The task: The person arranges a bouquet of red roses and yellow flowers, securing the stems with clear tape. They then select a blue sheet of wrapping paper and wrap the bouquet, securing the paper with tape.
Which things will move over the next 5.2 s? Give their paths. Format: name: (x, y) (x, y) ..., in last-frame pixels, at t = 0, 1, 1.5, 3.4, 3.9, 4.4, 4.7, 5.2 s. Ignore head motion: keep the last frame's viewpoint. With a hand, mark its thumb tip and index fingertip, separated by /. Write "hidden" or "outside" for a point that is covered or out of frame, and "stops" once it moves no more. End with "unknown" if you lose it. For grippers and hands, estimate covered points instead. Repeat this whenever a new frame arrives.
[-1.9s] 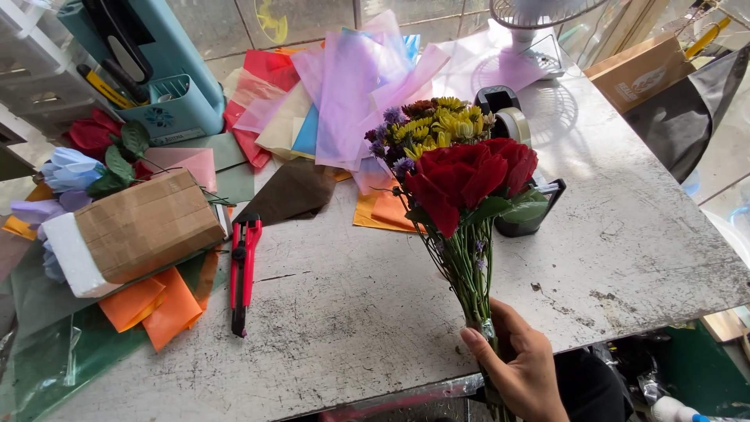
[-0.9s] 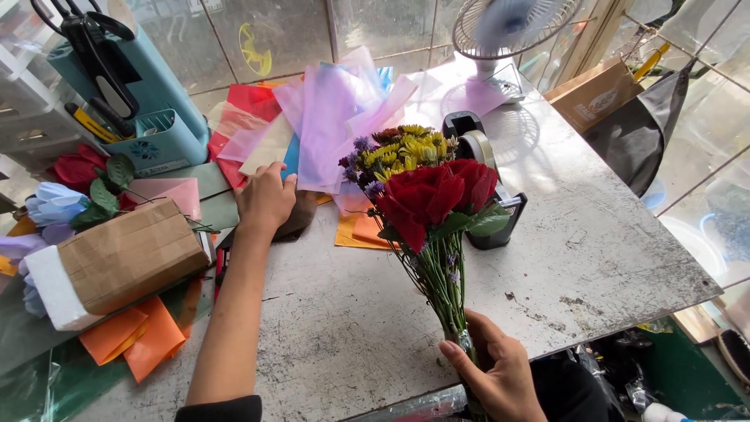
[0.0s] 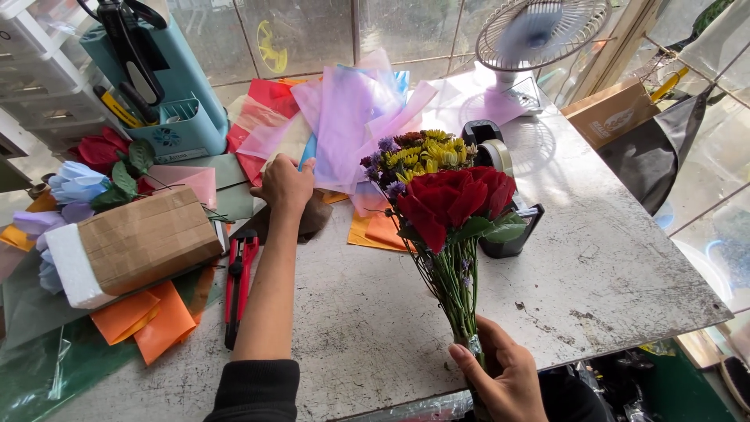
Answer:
blue wrapping sheet with gold border: (308, 150) (301, 112) (284, 82) (190, 310) stops
pink translucent wrapping sheet: (349, 127) (341, 122) (328, 147) (331, 192) (331, 192) (333, 181) (315, 111) (315, 122)
left hand: (312, 165)/(294, 166) (290, 112)/(285, 116) (218, 1)/outside (88, 394)/(32, 400) (327, 223)/(292, 207) (329, 204)/(301, 191) (314, 146)/(283, 129) (309, 141)/(254, 114)

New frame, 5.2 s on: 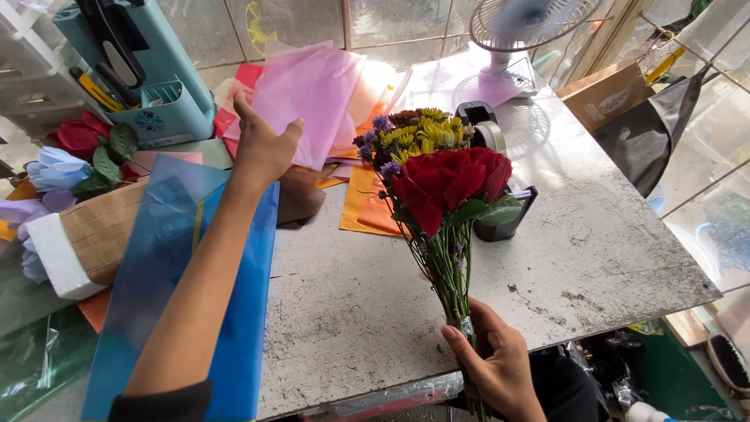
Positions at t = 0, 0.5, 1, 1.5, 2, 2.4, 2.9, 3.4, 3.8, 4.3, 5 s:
bouquet of red roses and yellow flowers: (443, 223) (444, 223) (446, 224) (471, 215) (478, 213) (484, 217) (561, 217) (406, 254) (378, 271) (369, 276) (367, 280)
blue wrapping sheet with gold border: (176, 275) (185, 281) (220, 228) (320, 347) (323, 333) (306, 170) (329, 318) (346, 328) (356, 340) (361, 343) (364, 344)
pink translucent wrapping sheet: (302, 103) (296, 117) stops
left hand: (297, 124)/(238, 95) (279, 315)/(239, 285) (241, 303)/(240, 282) (331, 308)/(391, 284) (360, 292)/(366, 284) (222, 165)/(202, 141) (292, 329)/(249, 308) (332, 343)/(277, 312) (340, 343)/(279, 312) stops
right hand: (447, 331)/(452, 302) (448, 332)/(453, 304) (448, 333)/(454, 305) (456, 328)/(459, 299) (460, 327)/(461, 302) (464, 325)/(467, 301) (501, 346)/(496, 342) (430, 405)/(441, 347) (400, 393)/(418, 344) (391, 378)/(417, 335) (398, 377)/(417, 337)

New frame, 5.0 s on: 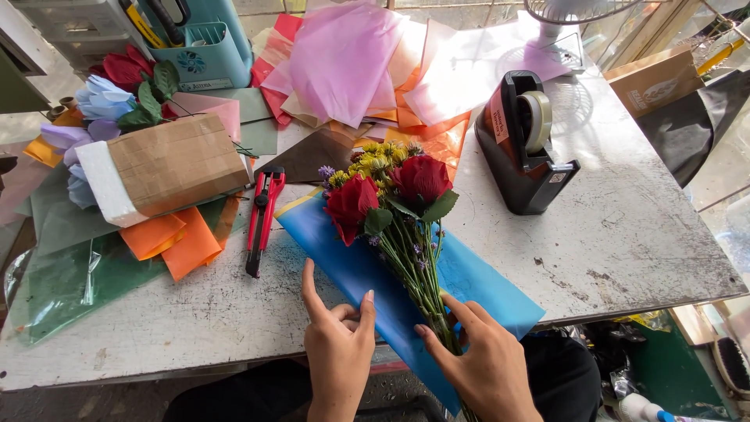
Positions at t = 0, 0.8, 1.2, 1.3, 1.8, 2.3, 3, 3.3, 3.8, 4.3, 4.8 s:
left hand: (368, 295)/(310, 261) (402, 345)/(338, 301) (420, 375)/(395, 366) (420, 375)/(403, 364) (421, 375)/(425, 378) (419, 381)/(422, 371) (432, 361)/(433, 343) (429, 351)/(443, 326) (426, 343)/(438, 329) (426, 347)/(432, 350) (398, 357)/(412, 366)
right hand: (420, 329)/(440, 295) (425, 328)/(438, 296) (423, 330)/(435, 302) (422, 332)/(435, 303) (422, 333)/(436, 302) (421, 332)/(436, 302) (427, 327)/(435, 302) (432, 320)/(433, 303) (428, 324)/(435, 316) (423, 353)/(437, 309) (434, 351)/(440, 305)

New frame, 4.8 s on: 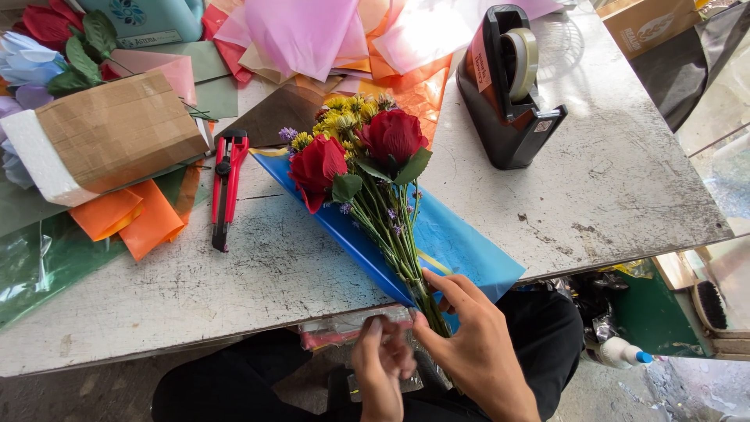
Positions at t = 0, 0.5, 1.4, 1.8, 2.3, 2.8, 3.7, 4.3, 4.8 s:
blue wrapping sheet with gold border: (384, 256) (409, 243) (427, 244) (424, 243) (422, 243) (416, 244) stops
left hand: (382, 325)/(396, 331) (399, 306)/(431, 280) (412, 315)/(406, 306) (413, 323)/(409, 301) (414, 327)/(412, 302) (413, 325)/(414, 301) (409, 308)/(423, 298) (413, 293)/(420, 295) (411, 288)/(426, 291)
right hand: (415, 317)/(421, 271) (416, 317)/(459, 250) (488, 301)/(491, 320) (468, 304)/(476, 294) (444, 313)/(490, 263) (459, 299)/(459, 281) (457, 298)/(456, 277) (454, 316)/(434, 280) (449, 303)/(435, 292)

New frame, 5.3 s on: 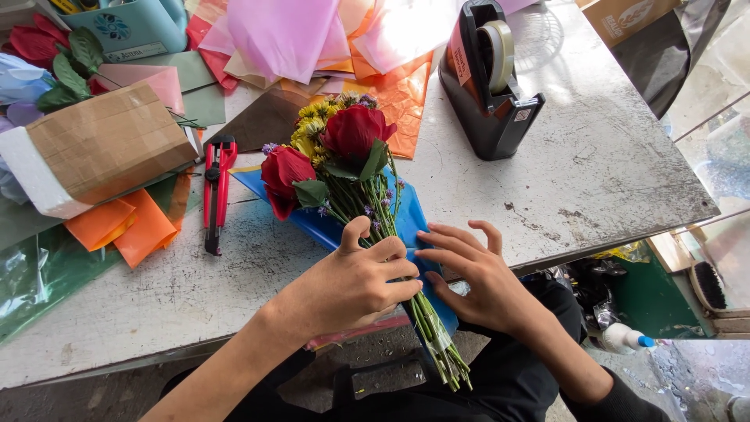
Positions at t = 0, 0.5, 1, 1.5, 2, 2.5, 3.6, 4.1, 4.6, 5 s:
blue wrapping sheet with gold border: (400, 232) (397, 231) (398, 232) (398, 231) (398, 235) (399, 236) (332, 231) stops
left hand: (397, 279)/(412, 286) (398, 280)/(410, 289) (398, 281)/(406, 290) (401, 280)/(402, 290) (398, 284)/(407, 292) (400, 272)/(420, 282) (397, 270)/(444, 259) (403, 294)/(400, 280) (392, 270)/(399, 283) (400, 286)/(408, 282)
right hand: (426, 278)/(415, 257) (431, 272)/(410, 248) (421, 274)/(414, 252) (421, 279)/(401, 268) (436, 257)/(433, 255) (424, 284)/(427, 271) (423, 281)/(414, 279) (397, 316)/(416, 281) (408, 307)/(422, 285) (419, 306)/(431, 281)

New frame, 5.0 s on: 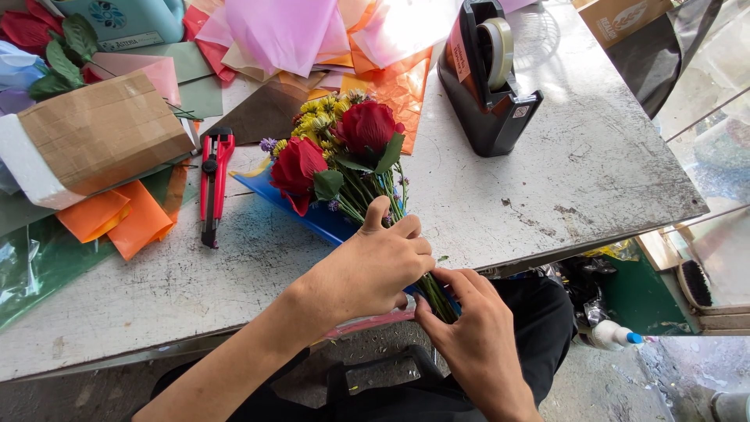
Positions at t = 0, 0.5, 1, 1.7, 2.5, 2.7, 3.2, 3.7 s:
bouquet of red roses and yellow flowers: (361, 192) (363, 190) (362, 189) (359, 193) (366, 196) (371, 193) (377, 190) (375, 186)
blue wrapping sheet with gold border: (333, 225) (336, 222) (334, 222) (333, 225) (342, 227) (346, 222) (355, 226) (354, 221)
left hand: (400, 280)/(409, 276) (401, 262)/(413, 269) (404, 263)/(412, 270) (405, 261)/(413, 271) (425, 276)/(430, 260) (431, 266)/(430, 258) (443, 238)/(451, 238) (454, 244)/(452, 229)
right hand: (419, 300)/(431, 275) (424, 298)/(436, 270) (422, 295)/(435, 267) (422, 295)/(437, 271) (429, 351)/(428, 346) (425, 325)/(430, 317) (442, 280)/(458, 271) (455, 260)/(454, 259)

